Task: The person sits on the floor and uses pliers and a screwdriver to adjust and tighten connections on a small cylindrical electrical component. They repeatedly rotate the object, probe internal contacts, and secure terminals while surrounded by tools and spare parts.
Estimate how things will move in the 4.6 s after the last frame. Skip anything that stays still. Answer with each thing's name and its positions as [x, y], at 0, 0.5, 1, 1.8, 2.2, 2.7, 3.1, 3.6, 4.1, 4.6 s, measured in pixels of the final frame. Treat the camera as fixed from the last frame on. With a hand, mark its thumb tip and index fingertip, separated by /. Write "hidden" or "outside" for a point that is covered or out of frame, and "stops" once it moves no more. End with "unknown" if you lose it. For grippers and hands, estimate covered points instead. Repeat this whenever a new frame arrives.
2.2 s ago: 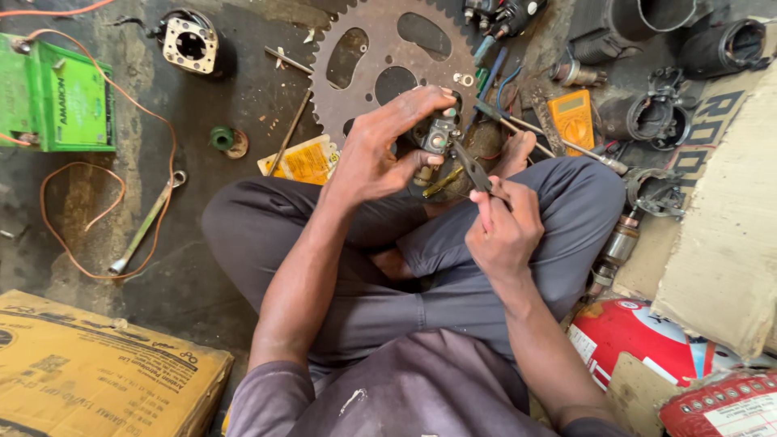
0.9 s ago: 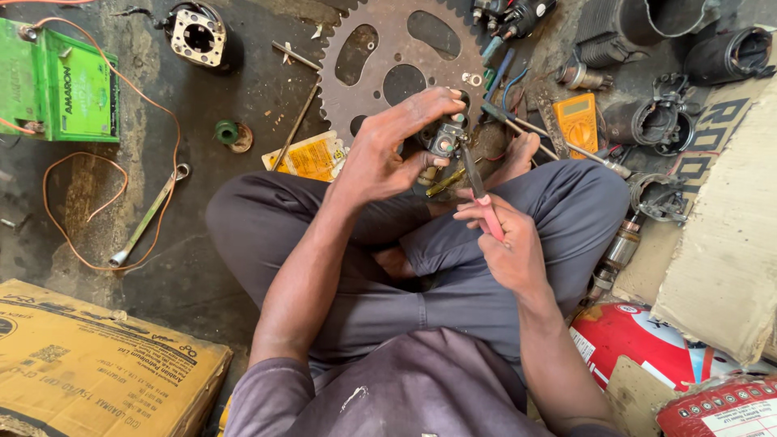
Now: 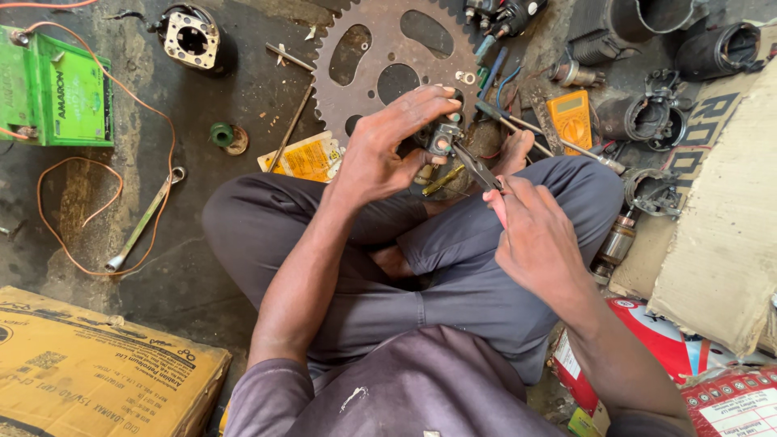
red-handled needle-nose pliers: [490, 185] [488, 170] [520, 162] [484, 145] [484, 141] [487, 145] [532, 160] [487, 202] [474, 204] [467, 207]
left hand: [416, 151]/[452, 103] [430, 158]/[444, 97] [423, 161]/[446, 95] [422, 157]/[451, 95] [422, 157]/[453, 95] [424, 156]/[449, 94] [427, 160]/[445, 95] [433, 163]/[443, 97] stops
right hand: [511, 225]/[494, 198] [492, 178]/[491, 177] [525, 175]/[549, 145] [546, 171]/[529, 124] [569, 168]/[559, 119] [521, 145]/[545, 106] [576, 203]/[554, 172] [512, 255]/[482, 247] [485, 258]/[468, 249] [478, 260]/[457, 250]

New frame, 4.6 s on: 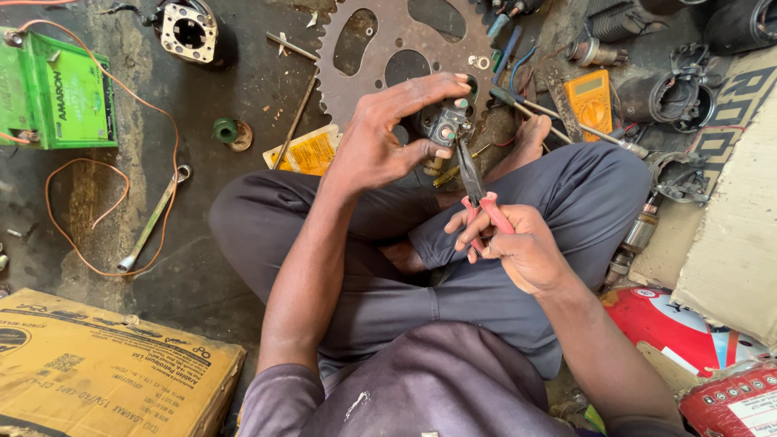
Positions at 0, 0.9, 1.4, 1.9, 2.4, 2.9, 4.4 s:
red-handled needle-nose pliers: [478, 198] [467, 198] [460, 203] [464, 205] [478, 206] [481, 199] [485, 209]
right hand: [490, 253]/[468, 243] [465, 235]/[483, 247] [469, 212]/[469, 241] [485, 235]/[498, 246] [494, 248]/[490, 245] [496, 241]/[505, 242] [510, 261]/[507, 257]

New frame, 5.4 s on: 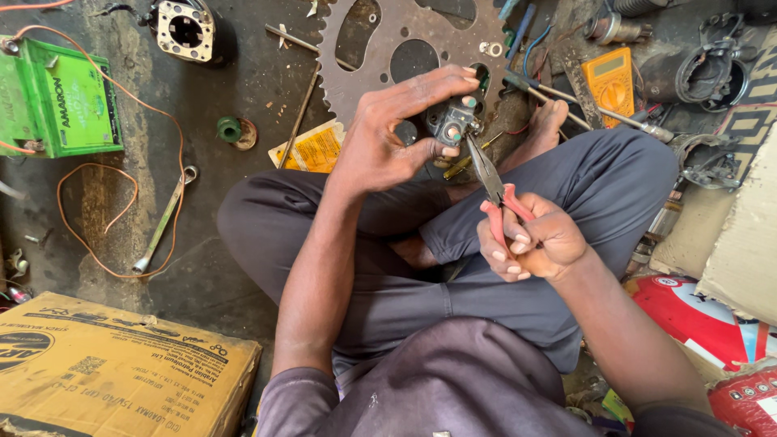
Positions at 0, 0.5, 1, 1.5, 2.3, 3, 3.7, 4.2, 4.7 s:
red-handled needle-nose pliers: [497, 198] [498, 208] [477, 324] stops
black solenoid cap with terminals: [454, 121] [454, 123] [454, 106] [461, 111] [464, 114] [517, 120] [538, 147] [521, 136] [530, 149]
green cylindrical solenoid body: hidden hidden hidden hidden hidden [462, 120] [481, 172] [468, 159] [480, 172]
left hand: [441, 150]/[468, 82] [450, 155]/[471, 84] [451, 149]/[445, 28] [435, 141]/[429, 26] [437, 140]/[450, 59] [486, 152]/[490, 75] [480, 193]/[487, 139] [474, 190]/[471, 117] [476, 204]/[494, 126]
right hand: [524, 243]/[529, 244] [520, 246]/[502, 262] [497, 339]/[470, 293] [431, 143]/[469, 56] [438, 141]/[463, 62] [487, 153]/[521, 77] [516, 190]/[526, 111] [501, 182]/[509, 97] [513, 190]/[505, 118]

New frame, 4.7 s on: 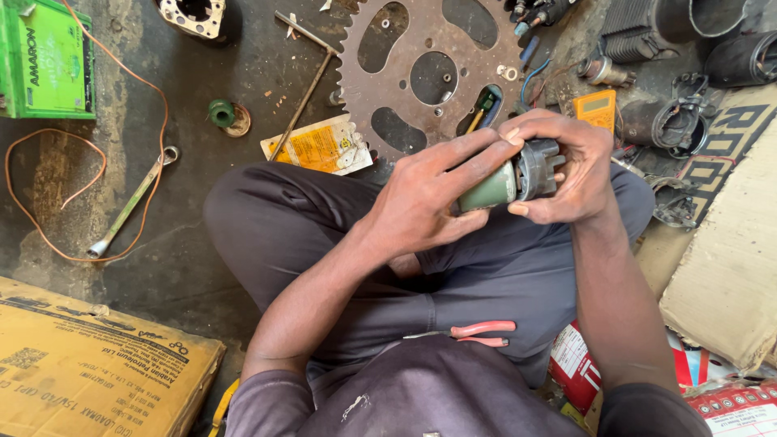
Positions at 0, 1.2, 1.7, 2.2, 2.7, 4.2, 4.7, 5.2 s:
black solenoid cap with terminals: [538, 169] [545, 170] [541, 161] [537, 163] [534, 171] [456, 200] [456, 192] [415, 160]
green cylindrical solenoid body: [488, 185] [493, 191] [492, 185] [488, 188] [477, 190] [470, 247] [461, 245] [453, 244]
left hand: [478, 215]/[515, 142] [496, 222]/[505, 143] [510, 221]/[500, 137] [509, 215]/[513, 158] [489, 216]/[503, 149] [494, 221]/[483, 177] [491, 227]/[484, 188] [467, 192]/[437, 132]
right hand: [514, 205]/[516, 137] [532, 204]/[539, 135] [528, 204]/[545, 105] [536, 206]/[569, 123] [521, 228]/[570, 116] [445, 261]/[447, 228] [411, 278]/[412, 243] [424, 264]/[440, 227]

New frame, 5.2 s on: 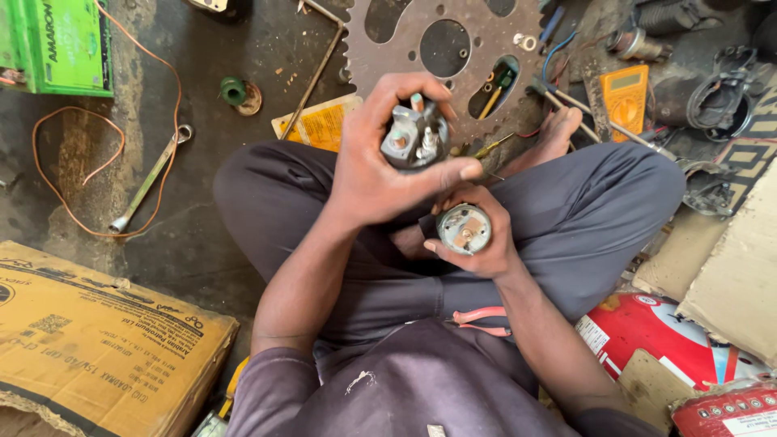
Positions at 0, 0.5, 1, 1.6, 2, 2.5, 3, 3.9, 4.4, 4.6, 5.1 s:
black solenoid cap with terminals: [415, 135] [378, 73] [427, 139] [423, 192] [443, 151] stops
green cylindrical solenoid body: [463, 228] [498, 206] [532, 201] [546, 200] [543, 200] [527, 216] [516, 232] [486, 196] stops
copper contact plunger with spring: [469, 231] [504, 210] [542, 204] [556, 203] [552, 203] [539, 219] [530, 236] [500, 200] stops
left hand: [471, 170]/[440, 106] [418, 86]/[396, 36] [450, 167]/[432, 105] [401, 154]/[428, 176] [440, 169]/[419, 166] [517, 267]/[533, 176] [515, 270]/[534, 190] [492, 226]/[495, 159] [487, 220]/[493, 159] stops
right hand: [433, 248]/[449, 210] [454, 225]/[488, 182] [484, 216]/[530, 174] [494, 215]/[544, 173] [493, 214]/[538, 174] [487, 237]/[507, 179] [489, 252]/[515, 176] [487, 230]/[511, 177] [499, 214]/[505, 178] stops

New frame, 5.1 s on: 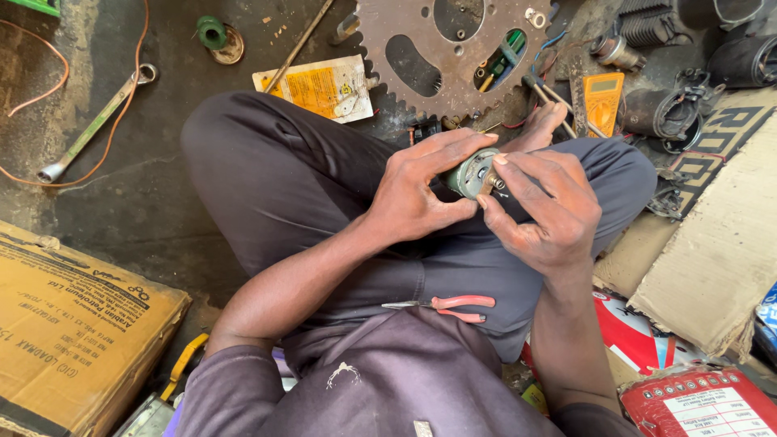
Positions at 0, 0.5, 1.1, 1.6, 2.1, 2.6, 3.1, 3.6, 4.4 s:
green cylindrical solenoid body: [472, 175] [476, 178] [465, 178] [467, 180] [481, 200] [463, 205] [458, 202] [462, 196] [463, 198]
copper contact plunger with spring: [493, 182] [498, 187] [503, 190] [524, 192] [538, 204] [533, 203] [504, 222] [507, 220] [510, 223]
left hand: [473, 202]/[488, 136] [476, 205]/[492, 141] [478, 210]/[492, 151] [476, 211]/[495, 152] [491, 231]/[503, 170] [483, 238]/[484, 187] [488, 217]/[488, 185] [490, 226]/[497, 203] [491, 230]/[498, 208]
right hand: [485, 196]/[500, 164] [487, 197]/[505, 166] [487, 205]/[511, 170] [513, 207]/[538, 171] [549, 227]/[543, 182] [565, 203]/[521, 197] [534, 235]/[498, 207] [533, 238]/[506, 202] [537, 239]/[507, 206]

